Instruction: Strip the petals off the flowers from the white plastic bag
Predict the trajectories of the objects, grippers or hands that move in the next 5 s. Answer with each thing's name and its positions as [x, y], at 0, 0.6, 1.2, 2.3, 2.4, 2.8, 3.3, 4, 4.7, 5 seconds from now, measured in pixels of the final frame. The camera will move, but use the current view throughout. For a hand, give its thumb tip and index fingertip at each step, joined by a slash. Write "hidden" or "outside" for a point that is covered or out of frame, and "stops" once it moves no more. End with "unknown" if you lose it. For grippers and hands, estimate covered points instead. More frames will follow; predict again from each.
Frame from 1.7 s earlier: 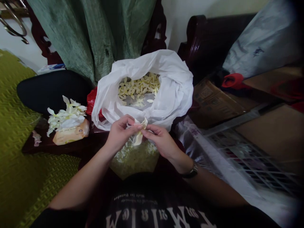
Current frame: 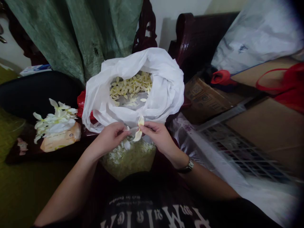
pale yellow flower: [139, 129] [135, 136] [133, 133] [154, 122] [146, 126] [136, 132] [145, 126] [138, 129] [138, 129] [155, 119]
left hand: [131, 132]/[124, 138] [138, 129]/[136, 134] [134, 130]/[133, 132] [133, 132]/[132, 127] [137, 132]/[136, 125] [138, 129]/[128, 136] [131, 130]/[127, 131] [136, 128]/[126, 133] [138, 126]/[133, 133] [126, 124]/[121, 129]
right hand: [139, 127]/[137, 129] [134, 135]/[137, 134] [134, 133]/[137, 133] [156, 117]/[153, 118] [146, 123]/[145, 124] [136, 132]/[136, 133] [145, 122]/[143, 121] [139, 127]/[137, 126] [138, 129]/[137, 130] [151, 118]/[149, 118]

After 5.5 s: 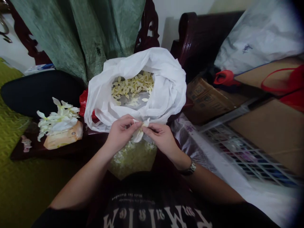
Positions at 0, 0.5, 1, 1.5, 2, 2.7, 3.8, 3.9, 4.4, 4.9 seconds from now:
pale yellow flower: [141, 128] [145, 129] [137, 132] hidden hidden hidden hidden hidden hidden hidden
pale yellow flower: hidden hidden hidden hidden [142, 93] [133, 119] [130, 123] stops
left hand: [142, 123]/[140, 130] [135, 126]/[128, 132] [134, 131]/[132, 126] [146, 101]/[146, 100] [140, 92]/[138, 94] [129, 119]/[130, 116] [128, 117]/[125, 122] [128, 116]/[127, 120] [128, 118]/[126, 126] [127, 119]/[122, 127]
right hand: [142, 128]/[141, 133] [144, 128]/[145, 130] [140, 136]/[139, 132] [154, 124]/[150, 122] [161, 109]/[163, 100] [129, 115]/[131, 117] [129, 119]/[132, 121] stops

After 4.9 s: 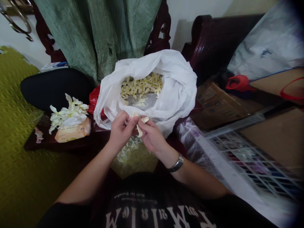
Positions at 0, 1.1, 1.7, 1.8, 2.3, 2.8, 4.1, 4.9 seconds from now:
left hand: [137, 118]/[131, 126] [141, 117]/[136, 123] [141, 117]/[139, 117] [141, 116]/[138, 121] [142, 117]/[134, 124] [141, 119]/[134, 125] [140, 117]/[136, 117] [137, 118]/[134, 119]
right hand: [138, 119]/[139, 120] [140, 119]/[141, 121] [140, 118]/[142, 121] [140, 118]/[142, 121] [143, 118]/[143, 119] [140, 119]/[140, 120] [144, 116]/[144, 118] [142, 118]/[143, 116]

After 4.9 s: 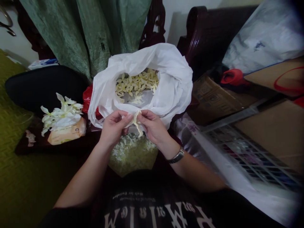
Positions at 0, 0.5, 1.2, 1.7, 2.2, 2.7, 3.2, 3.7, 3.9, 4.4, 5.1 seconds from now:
pale yellow flower: [136, 120] [136, 119] [140, 114] [166, 106] [147, 125] [147, 124] [162, 128] [143, 133] [143, 133] [138, 135] [142, 132]
left hand: [132, 116]/[129, 118] [131, 113]/[129, 116] [128, 114]/[124, 116] [118, 117]/[117, 118] [126, 129]/[127, 125] [123, 128]/[117, 129] [122, 134]/[117, 130] [134, 138]/[131, 127] [132, 139]/[131, 124] [134, 137]/[135, 132] [134, 134]/[133, 135]
right hand: [137, 116]/[138, 114] [141, 115]/[140, 116] [152, 105]/[151, 110] [169, 94]/[167, 99] [136, 130]/[135, 123] [144, 119]/[146, 119] [150, 130]/[147, 120] [134, 135]/[137, 135] [137, 132]/[139, 134] [136, 134]/[138, 136] [143, 127]/[144, 127]

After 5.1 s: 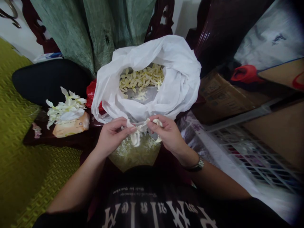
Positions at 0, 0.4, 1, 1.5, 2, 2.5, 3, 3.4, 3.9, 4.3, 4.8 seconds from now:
pale yellow flower: [145, 127] [145, 128] [144, 127] [145, 129] [145, 132] [167, 121] [145, 136] [155, 127] [148, 137] [144, 137] [140, 138]
left hand: [137, 130]/[135, 131] [134, 128]/[135, 129] [135, 136]/[141, 134] [134, 138]/[141, 131] [135, 140]/[142, 136] [128, 133]/[128, 131] [141, 135]/[136, 135] [135, 134]/[132, 133] [129, 127]/[133, 130] [138, 135]/[137, 133] [139, 134]/[136, 130]
right hand: [146, 123]/[147, 123] [150, 125]/[151, 126] [142, 127]/[141, 131] [139, 129]/[140, 131] [141, 127]/[149, 135] [160, 117]/[165, 125] [136, 139]/[135, 138] [150, 128]/[151, 130] [142, 140]/[139, 133] [139, 139]/[135, 133] [138, 140]/[136, 134]

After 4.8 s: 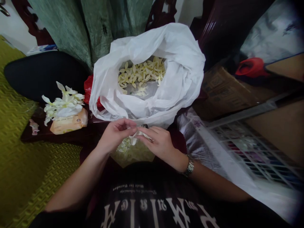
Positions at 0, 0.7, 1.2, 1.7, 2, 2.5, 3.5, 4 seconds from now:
pale yellow flower: [140, 135] [143, 129] [149, 134] [155, 151] [143, 132] [150, 145] [147, 128] [146, 128]
left hand: [138, 131]/[135, 126] [140, 134]/[139, 128] [136, 131]/[134, 123] [130, 122]/[129, 119] [137, 125]/[135, 123] [120, 112]/[115, 113] [135, 128]/[130, 132] [144, 124]/[145, 121]
right hand: [137, 136]/[136, 130] [137, 134]/[136, 132] [141, 134]/[141, 133] [141, 139]/[138, 141] [134, 132]/[131, 134] [138, 137]/[139, 141] [139, 127]/[137, 124] [144, 124]/[144, 105]

